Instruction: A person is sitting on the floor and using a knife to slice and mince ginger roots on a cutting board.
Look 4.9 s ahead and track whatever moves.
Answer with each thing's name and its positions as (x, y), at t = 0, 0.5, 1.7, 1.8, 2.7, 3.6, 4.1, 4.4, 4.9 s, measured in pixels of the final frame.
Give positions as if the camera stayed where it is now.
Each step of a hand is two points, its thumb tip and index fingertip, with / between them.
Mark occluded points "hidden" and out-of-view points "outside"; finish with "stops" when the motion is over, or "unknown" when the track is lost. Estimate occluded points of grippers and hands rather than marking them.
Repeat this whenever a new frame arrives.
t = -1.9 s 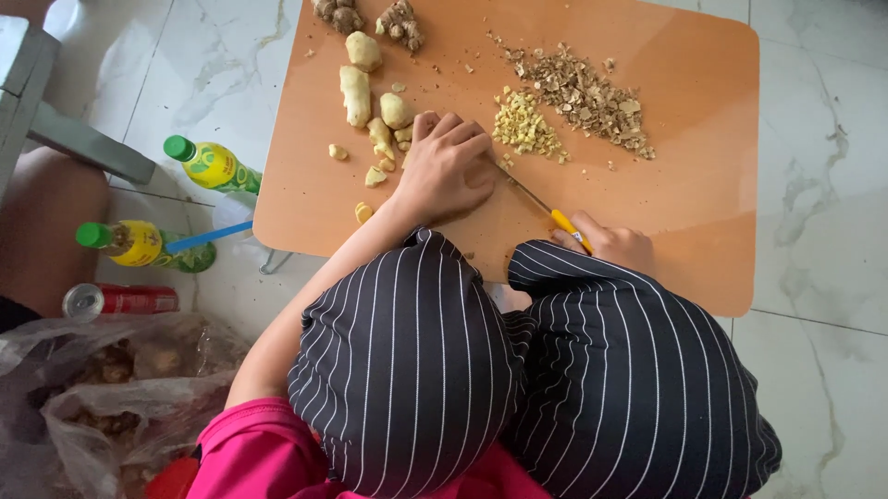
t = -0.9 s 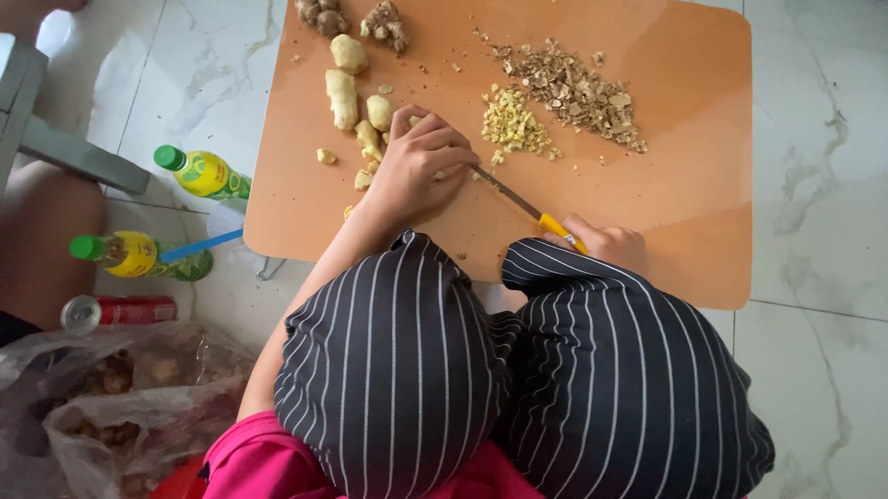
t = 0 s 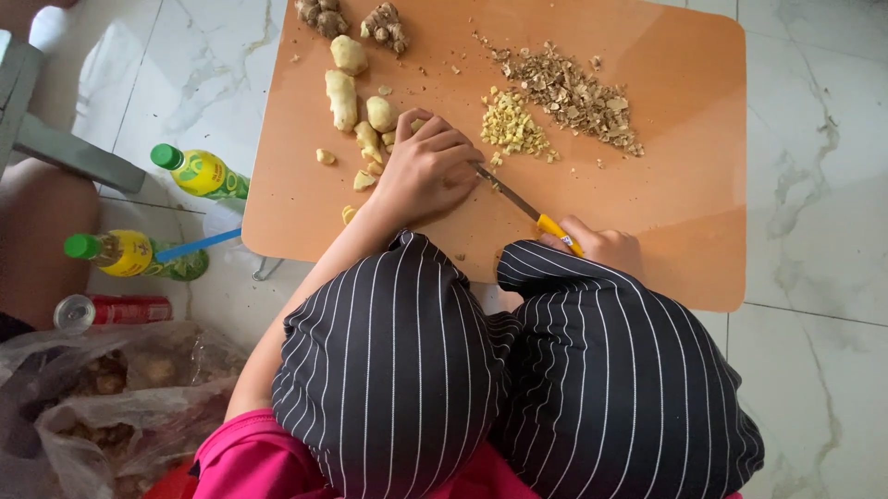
yellow-handled knife: (533, 213) (534, 212) (539, 202) (537, 202) (539, 200) (550, 180) (553, 179) (558, 174) (532, 202)
small peeled ginger slice: hidden hidden hidden hidden hidden hidden (440, 166) (462, 172) (475, 176)
left hand: (471, 171)/(474, 162) (467, 165)/(468, 168) (476, 170)/(465, 169) (476, 172)/(463, 168) (474, 163)/(486, 108) (490, 153)/(491, 90) (441, 181)/(441, 160) (471, 184)/(464, 170) (465, 173)/(488, 154)
right hand: (543, 238)/(566, 238) (542, 237)/(567, 239) (552, 223)/(578, 224) (550, 221)/(576, 224) (547, 222)/(561, 217) (562, 206)/(574, 213) (557, 206)/(574, 212) (561, 204)/(578, 213) (541, 223)/(566, 226)

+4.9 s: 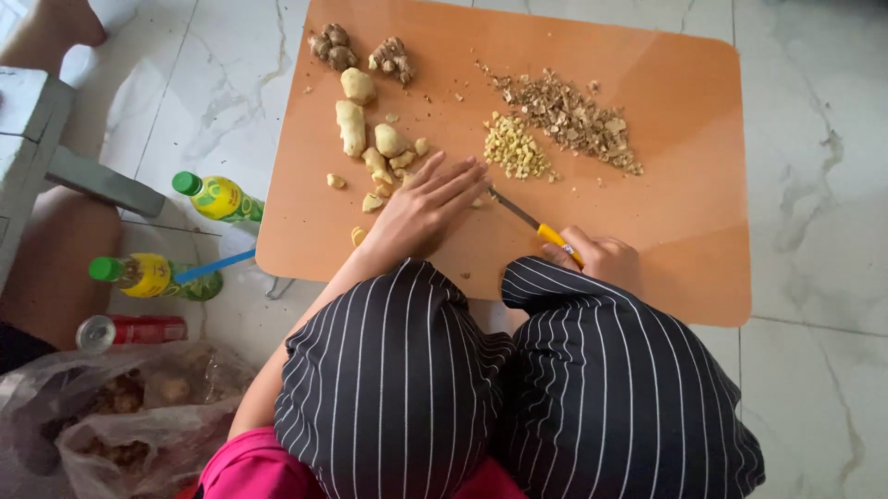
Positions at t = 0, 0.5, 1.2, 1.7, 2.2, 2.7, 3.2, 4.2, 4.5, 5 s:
yellow-handled knife: (534, 225) (528, 232) (527, 231) (531, 227) (528, 231) (535, 224) (535, 223) (549, 210) (549, 210) (539, 219)
small peeled ginger slice: (477, 202) (478, 207) (476, 207) (481, 203) hidden hidden hidden (488, 195) (490, 188) (486, 195)
left hand: (468, 200)/(489, 181) (457, 205)/(477, 195) (463, 206)/(473, 199) (464, 207)/(476, 197) (476, 204)/(485, 149) (475, 195)/(479, 131) (479, 196)/(481, 115) (470, 186)/(477, 182) (479, 199)/(474, 194) (469, 183)/(488, 177)
right hand: (543, 245)/(569, 247) (543, 250)/(567, 255) (543, 250)/(567, 251) (549, 253)/(562, 241) (553, 245)/(570, 237) (546, 247)/(564, 246) (545, 248)/(570, 245) (560, 236)/(577, 244) (561, 236)/(575, 244) (547, 243)/(573, 249)

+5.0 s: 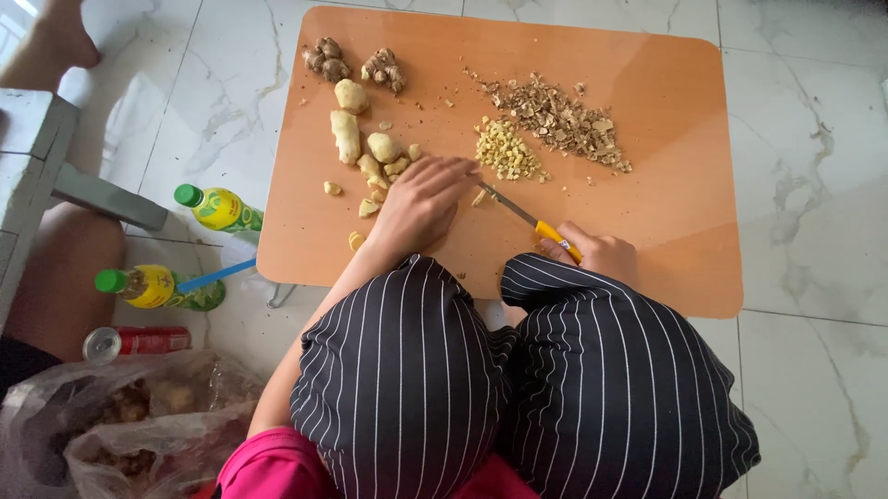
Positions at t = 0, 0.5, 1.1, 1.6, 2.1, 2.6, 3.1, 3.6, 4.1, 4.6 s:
yellow-handled knife: (531, 220) (532, 222) (533, 223) (532, 223) (530, 227) (532, 225) (530, 224) (540, 211) (536, 212) (548, 200)
left hand: (462, 187)/(480, 181) (456, 191)/(477, 183) (464, 196)/(481, 182) (463, 197)/(478, 188) (458, 195)/(477, 186) (458, 192)/(476, 187) (455, 194)/(476, 185) (462, 192)/(469, 193) (440, 176)/(446, 177) (439, 178)/(445, 176)
right hand: (540, 243)/(565, 248) (539, 244)/(565, 248) (543, 245)/(566, 250) (541, 243)/(565, 249) (541, 249)/(568, 251) (542, 244)/(566, 249) (541, 243)/(565, 249) (550, 233)/(567, 246) (544, 236)/(565, 245) (553, 228)/(573, 240)

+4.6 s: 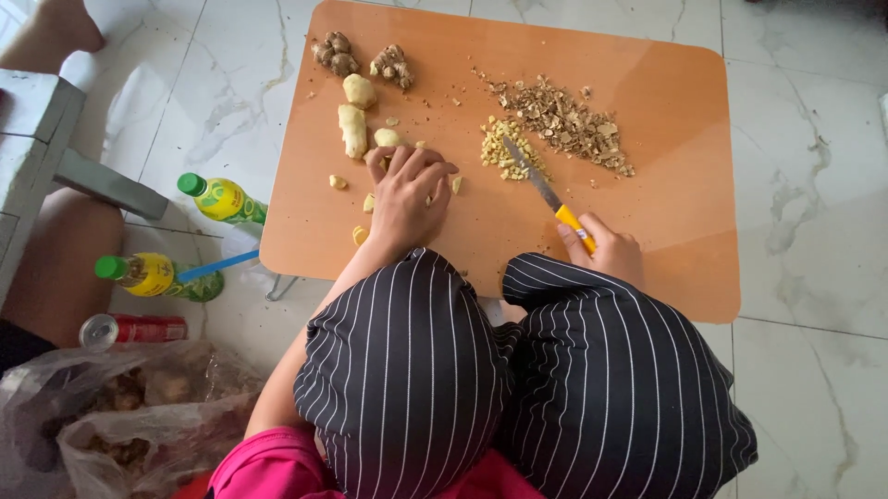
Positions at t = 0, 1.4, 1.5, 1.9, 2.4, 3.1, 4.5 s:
yellow-handled knife: (552, 200) (547, 207) (548, 207) (547, 205) (549, 205) (538, 214) (546, 200)
left hand: (446, 175)/(453, 173) (457, 190)/(484, 170) (457, 184)/(480, 167) (452, 185)/(454, 179) (453, 186)/(450, 178) (458, 193)/(455, 188) (474, 188)/(493, 177)

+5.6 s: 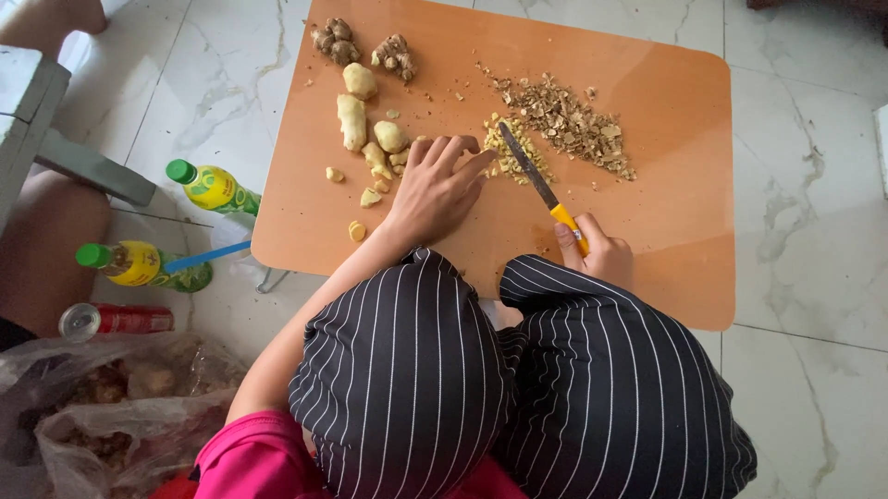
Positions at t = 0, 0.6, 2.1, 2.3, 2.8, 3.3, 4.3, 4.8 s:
yellow-handled knife: (548, 197) (534, 218) (521, 220) (521, 218) (526, 217) (524, 215) (552, 130) (549, 134)
left hand: (482, 174)/(490, 153) (460, 153)/(445, 166) (457, 172)/(466, 172) (456, 186)/(467, 169) (442, 186)/(473, 160) (461, 181)/(453, 161) (509, 180)/(515, 172) (507, 168)/(512, 165)
right hand: (556, 224)/(569, 236) (543, 242)/(563, 245) (535, 244)/(557, 246) (534, 243)/(559, 247) (537, 241)/(561, 249) (533, 241)/(556, 249) (522, 181)/(522, 165) (518, 182)/(524, 170)

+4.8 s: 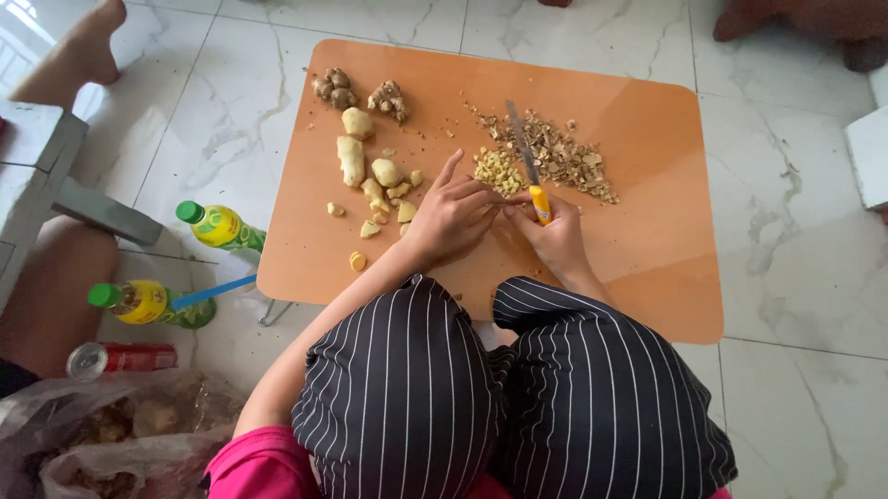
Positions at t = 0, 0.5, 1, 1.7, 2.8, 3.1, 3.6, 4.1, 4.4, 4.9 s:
yellow-handled knife: (533, 173) (532, 176) (529, 174) (529, 177) (522, 214) (509, 227) stops
left hand: (495, 206)/(498, 204) (497, 211)/(499, 207) (502, 213)/(501, 211) (501, 208)/(500, 205) (463, 193)/(459, 191) (463, 194)/(460, 193) (457, 195)/(461, 195) (454, 196)/(455, 196) (455, 197)/(459, 185) (455, 197)/(454, 177)
right hand: (506, 218)/(512, 207) (502, 214)/(509, 209) (516, 201)/(514, 209) (503, 218)/(509, 207) (538, 241)/(537, 224) (523, 253)/(525, 235) (527, 250)/(528, 241) (529, 254)/(529, 246) (527, 255)/(529, 244) (529, 254)/(530, 239)

